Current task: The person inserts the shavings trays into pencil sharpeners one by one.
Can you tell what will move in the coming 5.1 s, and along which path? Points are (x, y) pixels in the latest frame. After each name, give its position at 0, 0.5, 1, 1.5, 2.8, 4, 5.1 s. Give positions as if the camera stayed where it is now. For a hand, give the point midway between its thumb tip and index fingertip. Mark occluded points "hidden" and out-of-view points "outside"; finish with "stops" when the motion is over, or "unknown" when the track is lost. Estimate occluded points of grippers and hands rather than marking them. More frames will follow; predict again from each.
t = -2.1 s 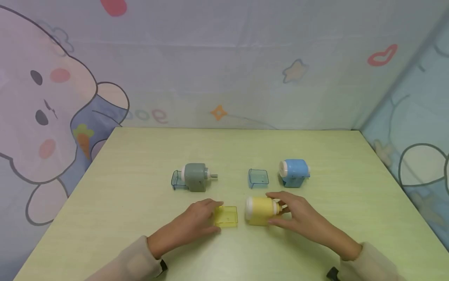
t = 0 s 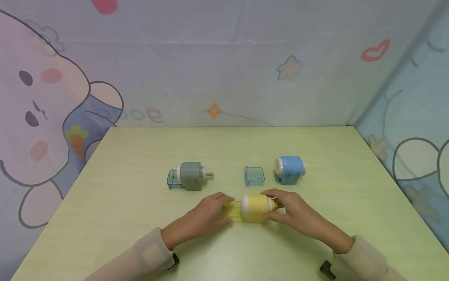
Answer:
left hand: (238, 204) (244, 205) (246, 204) (248, 204) (254, 201) (242, 188) (248, 172)
right hand: (265, 200) (265, 200) (265, 201) (265, 201) (265, 201) (265, 200) (302, 177)

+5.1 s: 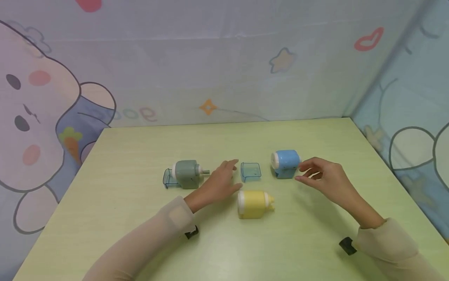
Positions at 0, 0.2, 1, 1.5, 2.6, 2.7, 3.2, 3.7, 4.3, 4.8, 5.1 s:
clear blue shavings tray: (250, 172) (250, 172) (250, 172) (252, 171) (261, 171) (262, 170) (266, 169) (268, 168) (270, 167) stops
left hand: (245, 169) (246, 168) (250, 167) (250, 169) (259, 168) (260, 168) (264, 167) (267, 166) (270, 166) (273, 166) (276, 167)
right hand: (299, 171) (302, 166) (291, 159) stops

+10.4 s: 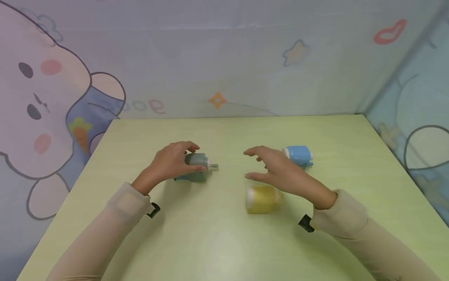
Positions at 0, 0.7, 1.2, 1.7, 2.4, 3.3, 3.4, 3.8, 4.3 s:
left hand: (210, 158) (203, 161) (200, 162) (197, 163) (193, 164) (191, 168) stops
right hand: (250, 163) (229, 162) (221, 160) (216, 161) (210, 162) stops

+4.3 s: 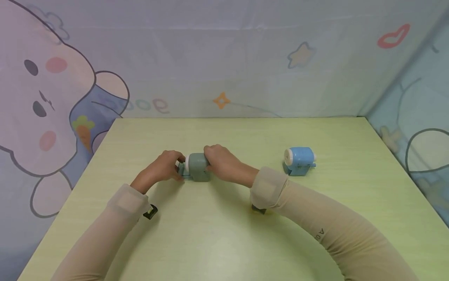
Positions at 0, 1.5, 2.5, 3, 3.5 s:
left hand: (195, 169) (202, 169) (205, 167) stops

